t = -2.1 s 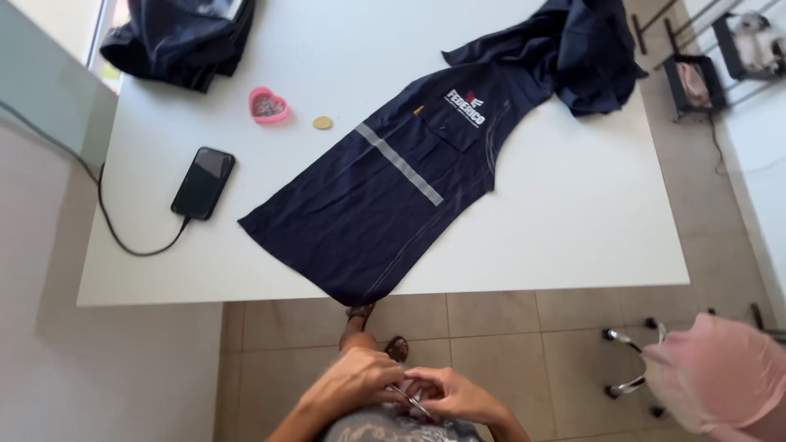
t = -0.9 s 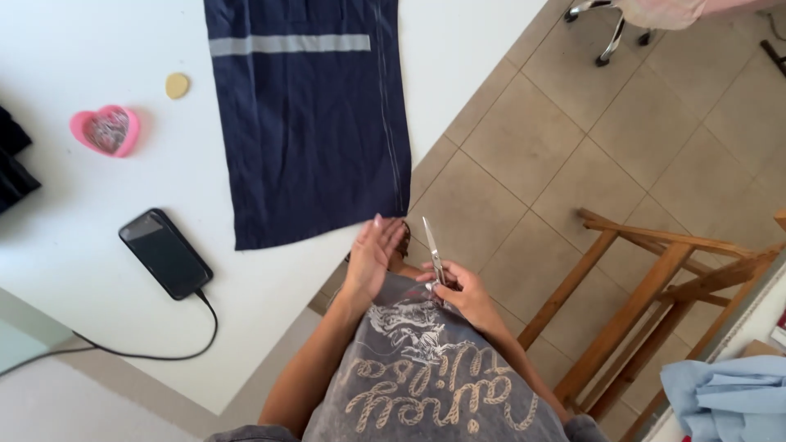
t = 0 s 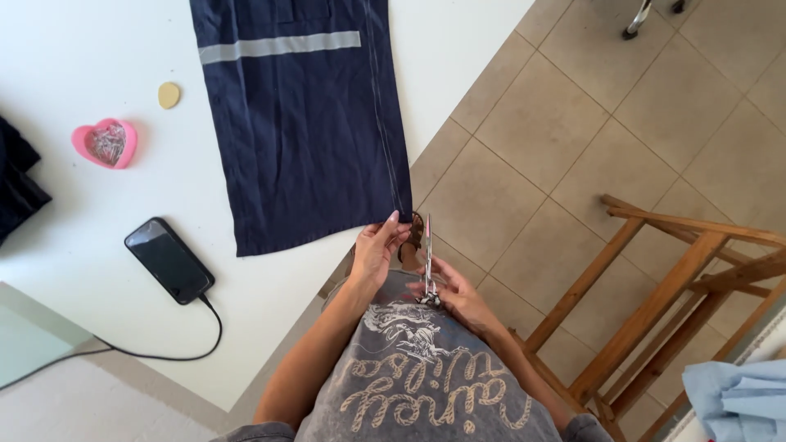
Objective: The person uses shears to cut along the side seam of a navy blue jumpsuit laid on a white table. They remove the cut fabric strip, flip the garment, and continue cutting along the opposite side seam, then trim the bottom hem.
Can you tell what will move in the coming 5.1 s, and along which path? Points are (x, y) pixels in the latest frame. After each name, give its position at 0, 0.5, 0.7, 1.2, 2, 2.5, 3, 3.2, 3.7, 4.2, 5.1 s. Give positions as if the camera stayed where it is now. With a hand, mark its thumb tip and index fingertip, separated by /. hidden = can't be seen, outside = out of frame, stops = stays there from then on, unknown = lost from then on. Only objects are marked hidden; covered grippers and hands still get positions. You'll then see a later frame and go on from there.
silver metal shears: (429, 264) (420, 266) (417, 256) (419, 257) (420, 260) (419, 255) (420, 258) (417, 254) (422, 255) (422, 252) (417, 239)
right hand: (433, 294)/(427, 254) (404, 283)/(408, 267) (401, 269)/(408, 262) (403, 269)/(413, 270) (403, 275)/(415, 277) (401, 269)/(414, 271) (402, 275)/(416, 277) (398, 266)/(413, 271) (403, 269)/(413, 270) (404, 267)/(417, 271) (401, 255)/(414, 260)

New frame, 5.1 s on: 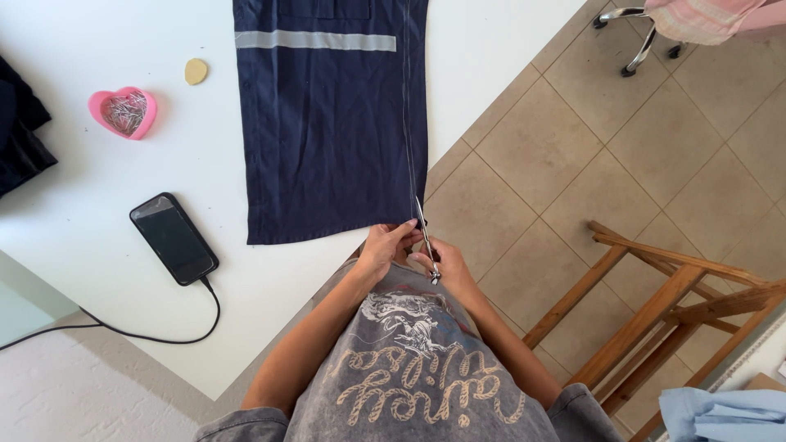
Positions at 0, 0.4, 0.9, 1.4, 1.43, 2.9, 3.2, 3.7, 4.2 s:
silver metal shears: (426, 241) (426, 235) (425, 230) (425, 223) (426, 222) (419, 193) (419, 199) (419, 200) (420, 189)
right hand: (409, 255)/(421, 261) (406, 250)/(418, 255) (408, 239)/(417, 247) (409, 228)/(418, 239) (409, 227)/(418, 238) (399, 195)/(410, 212) (398, 201)/(411, 217) (400, 200)/(412, 216) (400, 191)/(411, 207)

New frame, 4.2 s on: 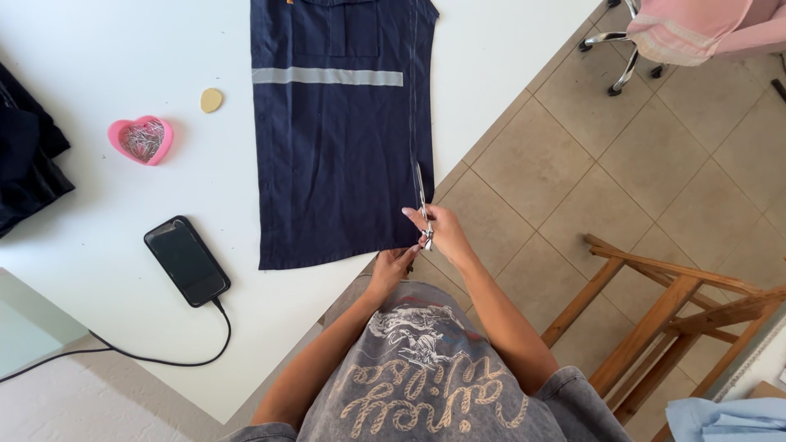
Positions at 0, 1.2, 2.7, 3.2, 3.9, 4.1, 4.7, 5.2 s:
silver metal shears: (424, 207) (425, 191) (419, 160) (416, 151) (417, 140) (416, 129) (418, 120) (421, 109)
navy blue work garment: (344, 130) (343, 127) (343, 103) (344, 102) (342, 99) (341, 100) (341, 97) (342, 93)
left hand: (420, 247)/(420, 246) (417, 259)/(417, 246) (415, 260)/(416, 261) (411, 262)/(413, 262) (410, 263)/(414, 257) (410, 260)/(411, 262) (410, 263)/(410, 264) (408, 270)/(416, 255)
right hand: (405, 210)/(416, 225) (404, 185)/(419, 205) (394, 147)/(408, 173) (394, 135)/(407, 162) (393, 126)/(406, 149) (392, 113)/(406, 139) (392, 100)/(412, 126) (397, 88)/(403, 111)

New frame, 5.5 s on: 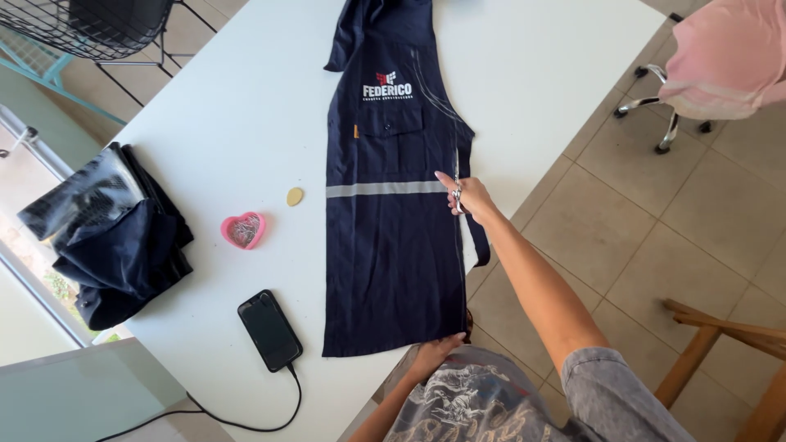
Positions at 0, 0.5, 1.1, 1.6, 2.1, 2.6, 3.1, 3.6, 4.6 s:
silver metal shears: (457, 188) (454, 181) (451, 184) (452, 174) (453, 173) (453, 165) (453, 155) (451, 147) (449, 135)
navy blue work garment: (394, 182) (391, 177) (384, 168) stops
left hand: (459, 341)/(465, 331) (458, 335)/(459, 331) (453, 275)/(460, 255) (458, 262)/(469, 234) (472, 253)/(476, 228) (465, 246)/(477, 227) (475, 258)/(478, 229) (471, 260)/(478, 232) (469, 261)/(478, 232)
right hand: (434, 171)/(450, 195) (432, 167)/(446, 189) (429, 173)/(432, 193) (434, 164)/(438, 182) (436, 161)/(443, 184) (433, 157)/(450, 178) (434, 146)/(450, 167) (431, 137)/(453, 154) (430, 119)/(426, 133)

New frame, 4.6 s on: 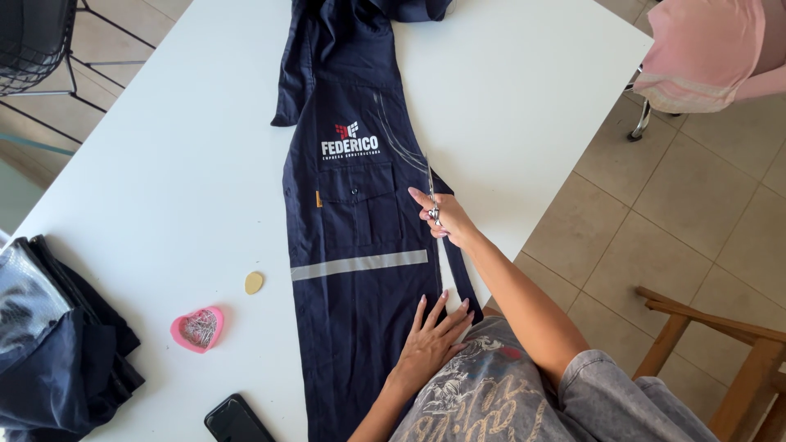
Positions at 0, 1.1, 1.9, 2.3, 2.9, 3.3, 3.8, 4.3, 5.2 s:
silver metal shears: (434, 204) (432, 200) (433, 205) (431, 201) (431, 202) (432, 201) (429, 201) (429, 196) (547, 280)
left hand: (466, 345)/(474, 314) (464, 345)/(473, 315) (462, 344)/(473, 315) (462, 344)/(473, 315) (460, 345)/(473, 316) (459, 347)/(473, 317) (456, 347)/(474, 318) (459, 343)/(475, 321) (492, 316)/(491, 312)
right hand: (411, 192)/(406, 197) (408, 187)/(404, 198) (406, 191)/(437, 205) (405, 189)/(429, 204) (403, 187)/(425, 204) (404, 186)/(426, 201) (401, 187)/(433, 201) (401, 183)/(424, 197) (527, 272)/(530, 287)

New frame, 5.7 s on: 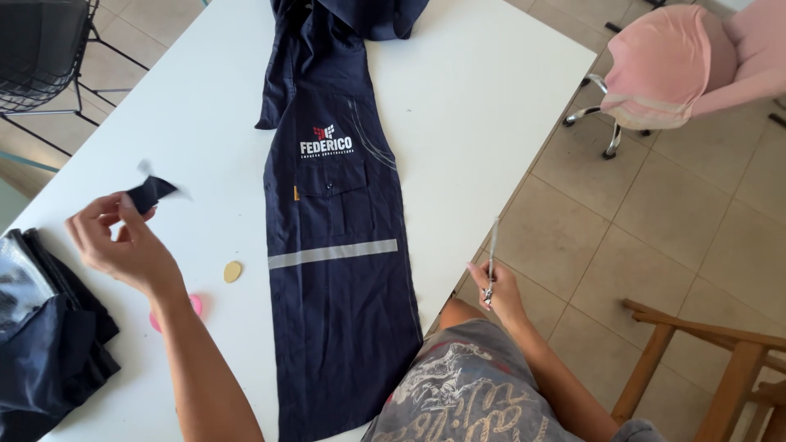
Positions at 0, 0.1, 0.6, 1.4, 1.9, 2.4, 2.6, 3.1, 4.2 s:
silver metal shears: (491, 264) (485, 263) (461, 172) (410, 144) (416, 143) (441, 160) (435, 174) (432, 178) (434, 180)
navy fabric strip: (150, 193) (162, 194) (204, 190) stops
left hand: (118, 199)/(114, 197) (174, 214)/(159, 202) (359, 217)/(340, 200) (396, 188)/(378, 170) (394, 176)/(389, 158) (394, 172)/(391, 160) (394, 170)/(391, 160) (396, 182)/(395, 168) (398, 189)/(402, 176)
right hand: (470, 265)/(478, 278) (464, 263)/(470, 272) (442, 174)/(430, 171) (395, 156)/(404, 146) (398, 152)/(408, 145) (426, 167)/(436, 176) (427, 186)/(441, 193) (418, 191)/(435, 194) (420, 193)/(437, 193)

